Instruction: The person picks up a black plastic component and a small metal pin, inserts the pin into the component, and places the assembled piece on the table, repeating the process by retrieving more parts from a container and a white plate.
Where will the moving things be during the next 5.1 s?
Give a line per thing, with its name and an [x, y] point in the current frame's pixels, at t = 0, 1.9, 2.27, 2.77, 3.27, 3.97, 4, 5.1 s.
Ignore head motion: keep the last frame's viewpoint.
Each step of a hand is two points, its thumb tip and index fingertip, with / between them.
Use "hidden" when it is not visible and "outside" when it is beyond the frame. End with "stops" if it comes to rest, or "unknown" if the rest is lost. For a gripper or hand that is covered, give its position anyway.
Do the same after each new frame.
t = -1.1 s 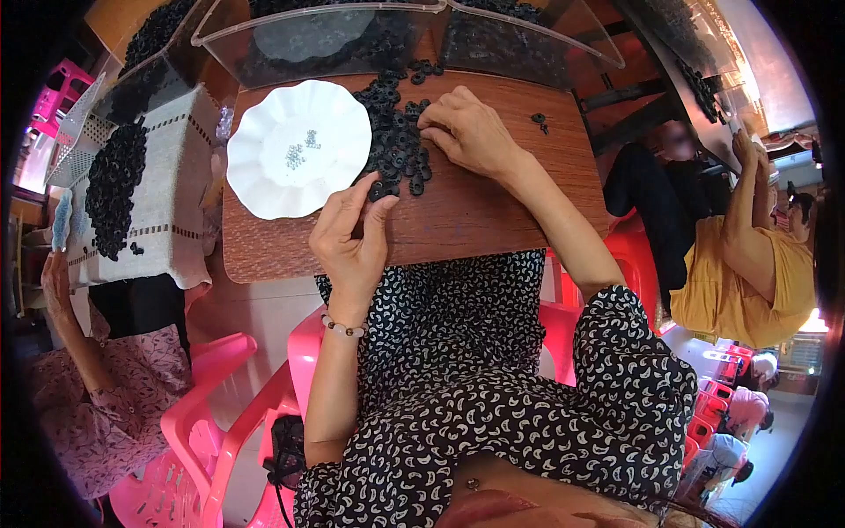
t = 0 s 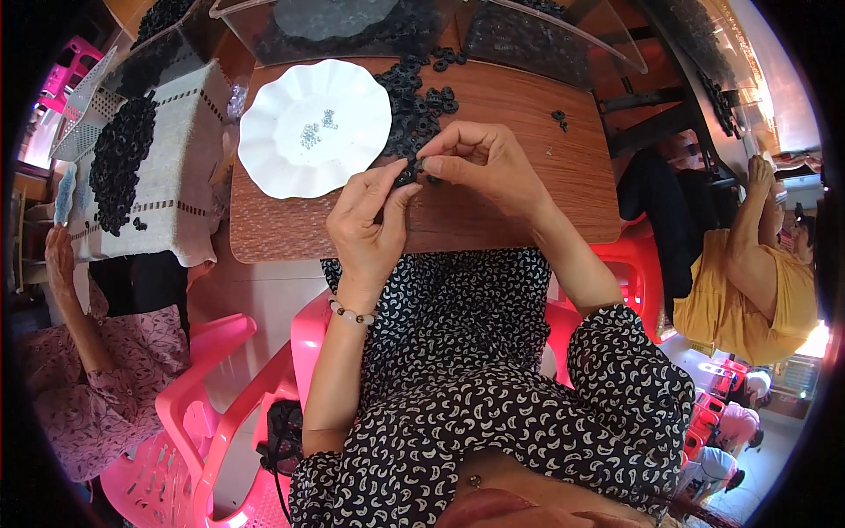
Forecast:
black plastic ring component: [407, 176] [412, 184] [416, 180] [409, 174] [412, 181] [406, 173] [407, 173] [489, 24]
right hand: [430, 164]/[421, 156] [425, 177]/[431, 175] [428, 179]/[428, 171] [427, 146]/[401, 179] [425, 154]/[391, 182] [442, 119]/[411, 168] [441, 119]/[414, 168] [494, 25]/[495, 23]

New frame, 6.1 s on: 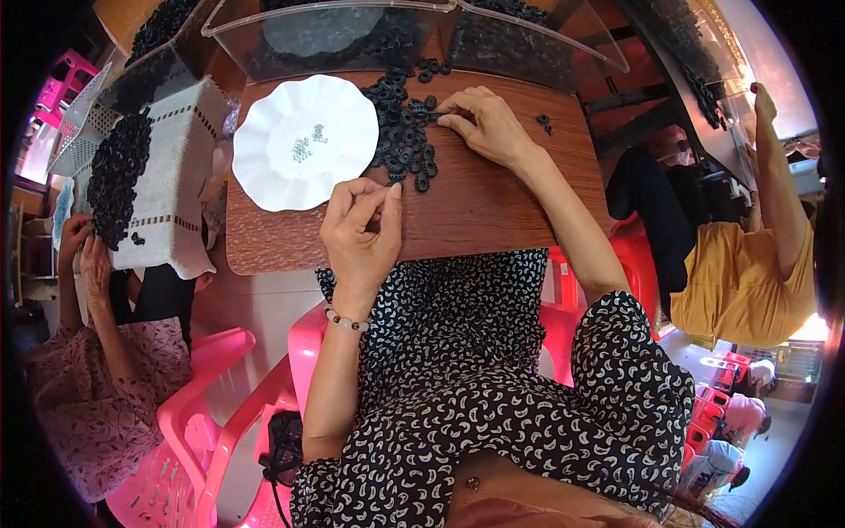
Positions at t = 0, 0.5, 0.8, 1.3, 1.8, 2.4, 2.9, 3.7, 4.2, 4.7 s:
black plastic ring component: [433, 116] [424, 153] [392, 184] [360, 183] [365, 184] [373, 182] [402, 190] [399, 192] stops
small metal pin: hidden hidden hidden hidden hidden [385, 154] [407, 183] [410, 184] hidden hidden
left hand: [397, 191]/[390, 188] [407, 194]/[396, 166] [407, 196]/[396, 161] [377, 186]/[360, 164] [388, 185]/[367, 163] [389, 188]/[373, 164] [405, 198]/[400, 173] unknown
right hand: [442, 119]/[443, 109] [433, 150]/[421, 156] [403, 177]/[392, 191] [340, 144]/[339, 130] [330, 140]/[333, 129] [393, 156]/[393, 156] [416, 186]/[425, 180] [418, 180]/[427, 174] [408, 187]/[423, 176] [435, 117]/[441, 123]

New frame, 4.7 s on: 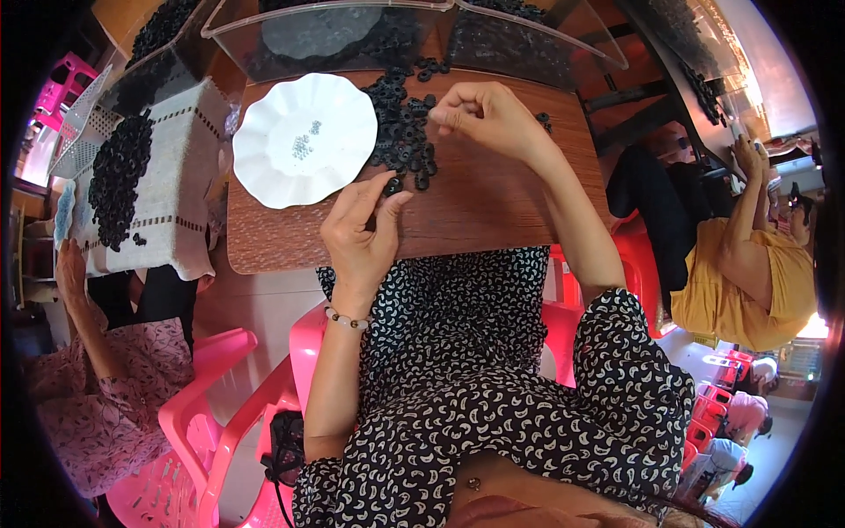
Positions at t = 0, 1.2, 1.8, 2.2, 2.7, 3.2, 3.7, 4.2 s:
small black plastic insert: hidden [429, 140] [405, 169] [396, 170] [396, 173] [400, 174] hidden hidden
right hand: [434, 116]/[440, 122] [437, 144]/[428, 133] [414, 163]/[405, 167] [405, 169]/[397, 167] [408, 171]/[396, 166] [411, 176]/[404, 170] [416, 179]/[410, 172] [408, 183]/[411, 180]

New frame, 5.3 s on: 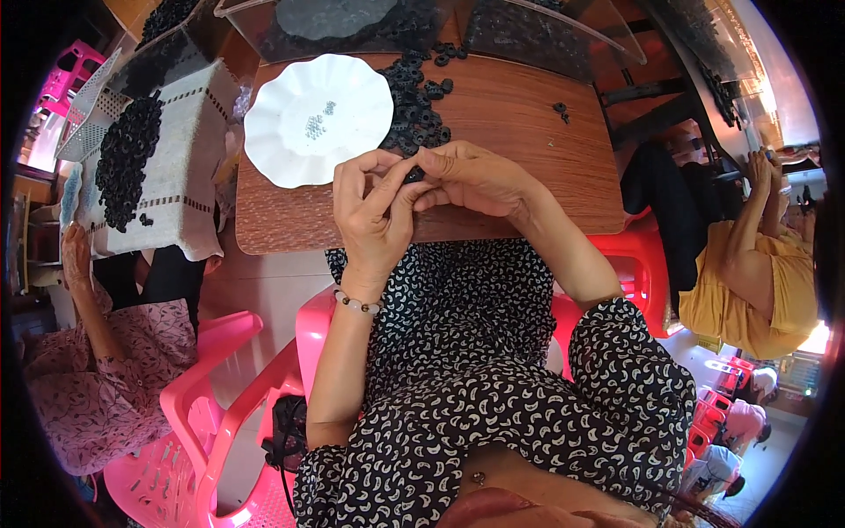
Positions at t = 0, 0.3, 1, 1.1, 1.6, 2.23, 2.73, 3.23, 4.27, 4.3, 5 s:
black plastic ring component: [446, 84] [446, 84] [446, 84] [446, 84] [446, 84] [445, 87] [446, 99] [402, 164] [402, 161] [403, 159] [416, 175]
small metal pin: hidden hidden hidden hidden hidden hidden hidden hidden [329, 123] [329, 123] [434, 170]
left hand: [419, 181]/[413, 155] [420, 185]/[418, 160] [429, 186]/[406, 160] [430, 186]/[410, 159] [412, 170]/[407, 169] [411, 174]/[406, 173] [410, 171]/[404, 165] [412, 174]/[399, 145] [412, 168]/[402, 146] [412, 166]/[401, 145] [419, 185]/[416, 158]
right hand: [428, 144]/[402, 182] [425, 153]/[397, 181] [414, 163]/[421, 168] [413, 168]/[423, 168] outside [456, 94]/[445, 76] [454, 103]/[454, 94] [412, 160]/[409, 149] [337, 127]/[337, 120] [338, 124]/[338, 117] [447, 175]/[450, 176]

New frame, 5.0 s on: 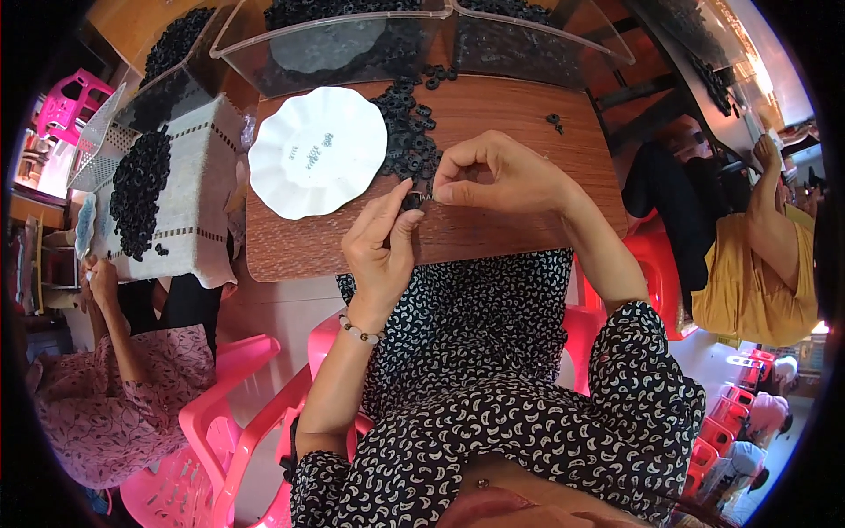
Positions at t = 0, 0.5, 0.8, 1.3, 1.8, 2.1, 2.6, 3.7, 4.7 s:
small black plastic insert: hidden hidden hidden hidden hidden hidden [421, 100] [414, 193] hidden
right hand: [440, 199]/[444, 199] [434, 208]/[441, 207] [425, 207]/[433, 193] [454, 94]/[458, 90] [428, 86]/[425, 82] [433, 101]/[432, 96] [431, 99]/[428, 95] [425, 197]/[420, 191] [427, 203]/[432, 198]

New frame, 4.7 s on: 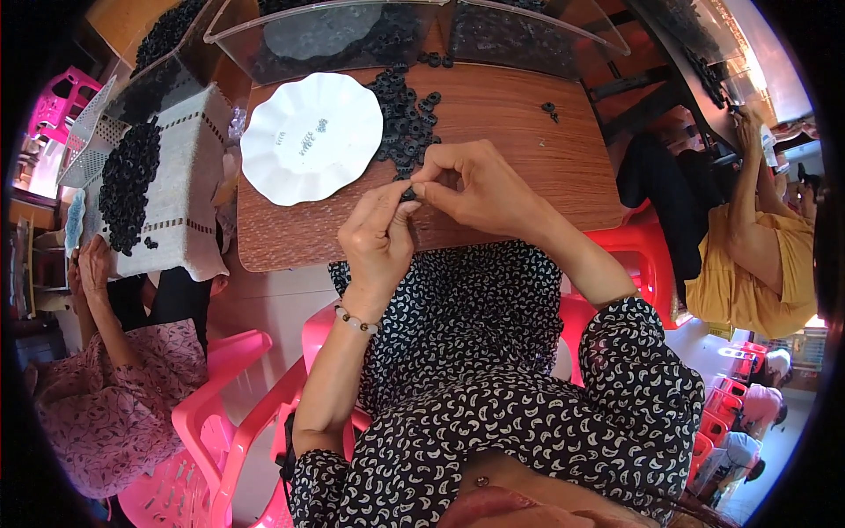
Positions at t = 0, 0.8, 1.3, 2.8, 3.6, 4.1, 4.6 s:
black plastic ring component: [408, 194] [410, 191] [414, 198] [490, 28] hidden hidden hidden
black plastic ring component: hidden hidden hidden [438, 145] [442, 143] [417, 183] [355, 176]
left hand: [408, 201]/[410, 181] [416, 198]/[411, 174] [419, 204]/[414, 182] [395, 184]/[393, 181] [407, 189]/[404, 183] [429, 197]/[414, 168] [374, 182]/[364, 160]
right hand: [422, 186]/[427, 182] [423, 158]/[403, 204] [426, 176]/[398, 199] [491, 26]/[493, 21] [448, 149]/[445, 137] [423, 170]/[401, 153] [369, 140]/[361, 139]

